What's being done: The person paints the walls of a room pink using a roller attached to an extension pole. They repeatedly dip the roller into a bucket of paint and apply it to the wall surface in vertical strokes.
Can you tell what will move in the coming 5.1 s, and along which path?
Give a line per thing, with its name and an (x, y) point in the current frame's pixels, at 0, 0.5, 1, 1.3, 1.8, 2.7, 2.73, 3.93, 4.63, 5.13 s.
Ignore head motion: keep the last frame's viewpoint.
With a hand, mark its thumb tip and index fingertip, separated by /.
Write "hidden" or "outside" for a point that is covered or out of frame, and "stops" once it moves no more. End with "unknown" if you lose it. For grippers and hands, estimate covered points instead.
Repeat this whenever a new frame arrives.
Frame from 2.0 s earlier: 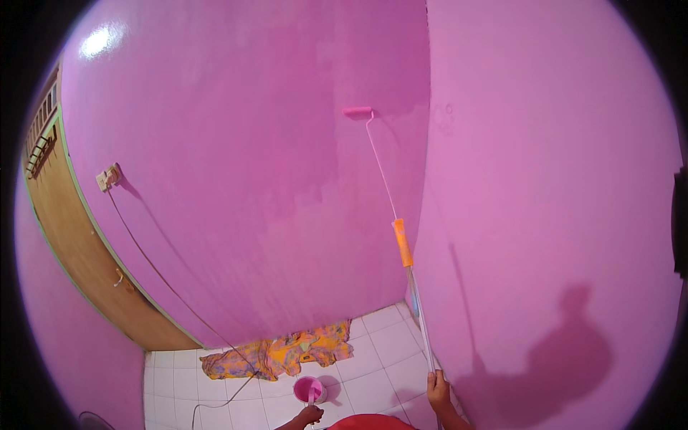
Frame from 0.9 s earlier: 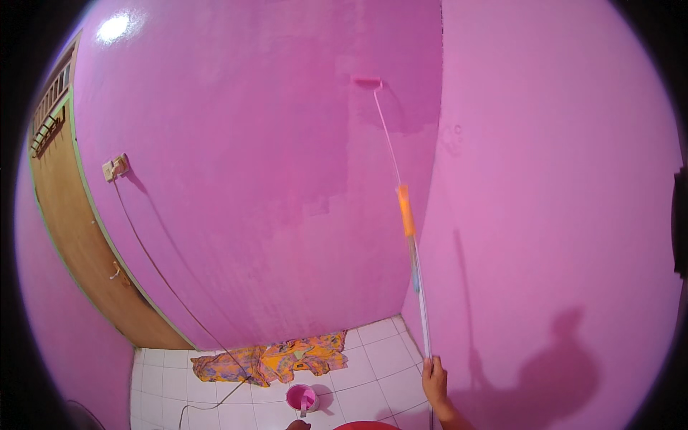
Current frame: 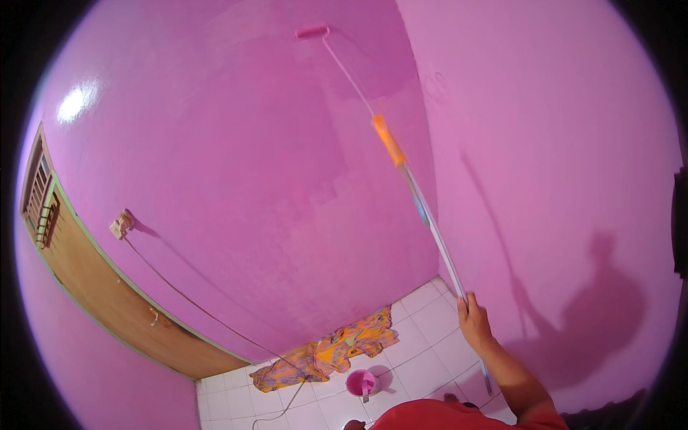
paint roller on extension pole: (397, 157) (411, 218) (465, 152) (475, 163) (452, 201) (452, 265) (453, 263) (449, 227) (454, 279) (457, 250)
left hand: (369, 411)/(369, 417) (373, 397)/(372, 402) (383, 414)/(380, 421) (377, 417)/(379, 424) (446, 346)/(446, 346) (484, 317)/(483, 324) (483, 312)/(483, 319) (484, 290)/(484, 296) (485, 326)/(485, 333) (481, 297)/(488, 307)
right hand: (459, 301)/(465, 300) (465, 344)/(469, 343) (506, 307)/(501, 309) (523, 297)/(518, 300) (513, 316)/(510, 318) (502, 368)/(502, 366) (502, 363)/(503, 361) (506, 350)/(506, 350) (505, 378)/(506, 378) (509, 356)/(510, 358)

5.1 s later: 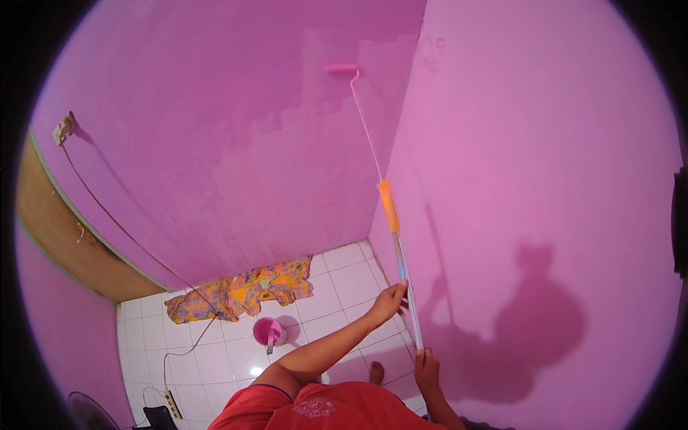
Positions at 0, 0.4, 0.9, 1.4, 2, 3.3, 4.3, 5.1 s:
paint roller on extension pole: (392, 224) (387, 259) (399, 217) (402, 235) (401, 236) (412, 219) (436, 175) (431, 186)
left hand: (404, 282)/(409, 294) (402, 308)/(407, 319) (410, 276)/(415, 288) (415, 290)/(418, 302) (414, 286)/(416, 297) (424, 278)/(429, 290) (441, 234)/(452, 242) (438, 241)/(446, 248)
right hand: (419, 351)/(420, 353) (418, 374)/(419, 375) (425, 348)/(425, 351) (429, 360)/(429, 362) (428, 354)/(429, 356) (439, 352)/(439, 354) (457, 319)/(456, 324) (453, 320)/(452, 322)

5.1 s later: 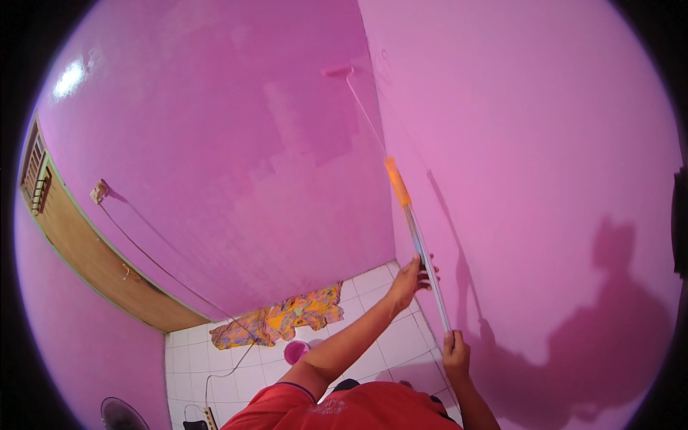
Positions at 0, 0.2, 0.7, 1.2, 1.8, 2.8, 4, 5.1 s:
paint roller on extension pole: (404, 200) (400, 190) (410, 259) (408, 196) (398, 286) (292, 377) (263, 373) (255, 367)
left hand: (415, 254)/(432, 260) (412, 246)/(430, 253) (421, 301)/(435, 309) (420, 253)/(438, 259) (414, 324)/(431, 332) (289, 387)/(291, 393) (253, 379)/(254, 384) (247, 372)/(248, 378)
right hand: (447, 335)/(449, 338) (444, 329)/(448, 331) (447, 371)/(451, 374) (453, 336)/(456, 340) (453, 390)/(460, 391) outside/(348, 426) outside/(280, 425) (257, 422)/(266, 417)

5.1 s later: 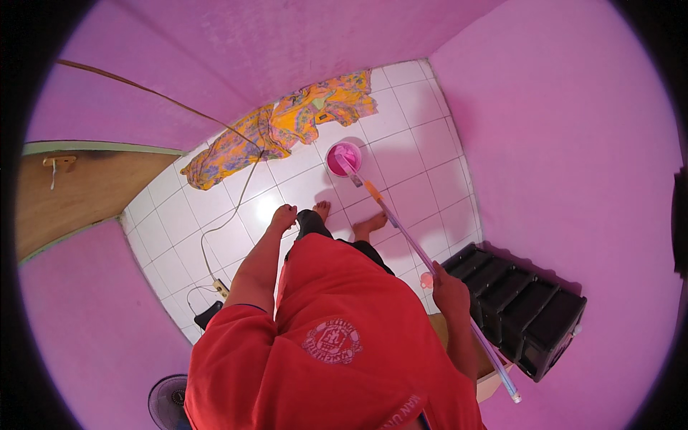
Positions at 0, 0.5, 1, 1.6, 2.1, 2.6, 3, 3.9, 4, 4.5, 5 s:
paint roller on extension pole: (377, 197) (376, 196) (380, 199) (426, 211) (482, 147) (531, 112) (557, 72) (558, 71) (564, 66) (512, 107) (566, 73)
left hand: (294, 206)/(294, 214) (296, 206)/(295, 214) (299, 204)/(296, 214) (334, 191)/(328, 195) (471, 154)/(466, 162) (535, 138)/(530, 137) (570, 103)/(563, 101) (566, 99)/(560, 98) (570, 93)/(564, 93) (516, 122)/(512, 126) (573, 100)/(568, 100)
right hand: (438, 278)/(438, 265) (437, 279)/(437, 265) (440, 288)/(439, 276) (488, 307)/(488, 297) (516, 282)/(515, 272) (505, 248)/(508, 237) (520, 209)/(520, 198) (535, 195)/(536, 185) (538, 190)/(537, 180) (517, 215)/(515, 208) (539, 194)/(539, 184)

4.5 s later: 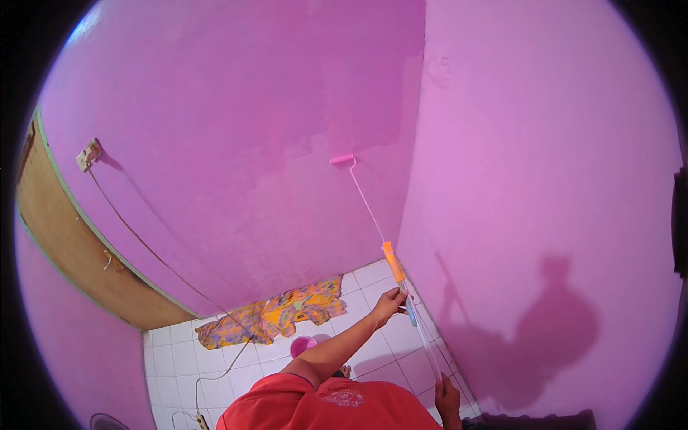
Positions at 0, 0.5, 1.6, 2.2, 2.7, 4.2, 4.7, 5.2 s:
paint roller on extension pole: (399, 276) (415, 210) (394, 204) (386, 282) (379, 235) (420, 273) (441, 215) (427, 262)
left hand: (407, 289)/(410, 294) (422, 234)/(428, 237) (403, 231)/(410, 235) (396, 297)/(402, 301) (388, 260)/(396, 261) (429, 285)/(432, 290) (451, 234)/(455, 236) (436, 277)/(439, 280)
right hand: (439, 381)/(442, 374) (449, 351)/(451, 341) (437, 354)/(441, 343) (434, 393)/(436, 385) (428, 374)/(432, 364) (462, 368)/(465, 369) (477, 337)/(478, 335) (465, 362)/(468, 361)

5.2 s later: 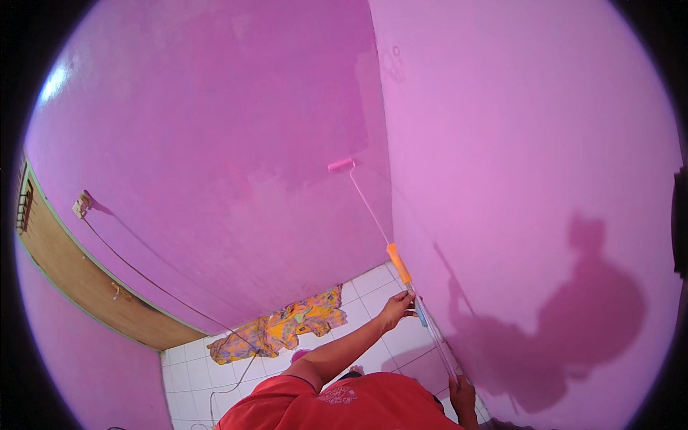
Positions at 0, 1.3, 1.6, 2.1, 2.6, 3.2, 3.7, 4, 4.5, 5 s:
paint roller on extension pole: (405, 276) (436, 227) (436, 206) (439, 234) (439, 211) (446, 181) (441, 221) (450, 200) (449, 215) (445, 256)
left hand: (414, 292)/(419, 295) (446, 248)/(451, 253) (446, 225)/(451, 232) (450, 252)/(454, 258) (449, 228)/(454, 237) (457, 202)/(461, 210) (452, 237)/(456, 246) (461, 220)/(465, 228) (460, 230)/(463, 240) (456, 268)/(459, 276)
right hand: (451, 380)/(456, 378) (480, 349)/(482, 351) (482, 328)/(485, 330) (484, 349)/(487, 349) (485, 328)/(487, 332) (491, 316)/(492, 322) (485, 338)/(487, 343) (494, 330)/(495, 335) (495, 330)/(497, 335) (494, 356)/(497, 356)

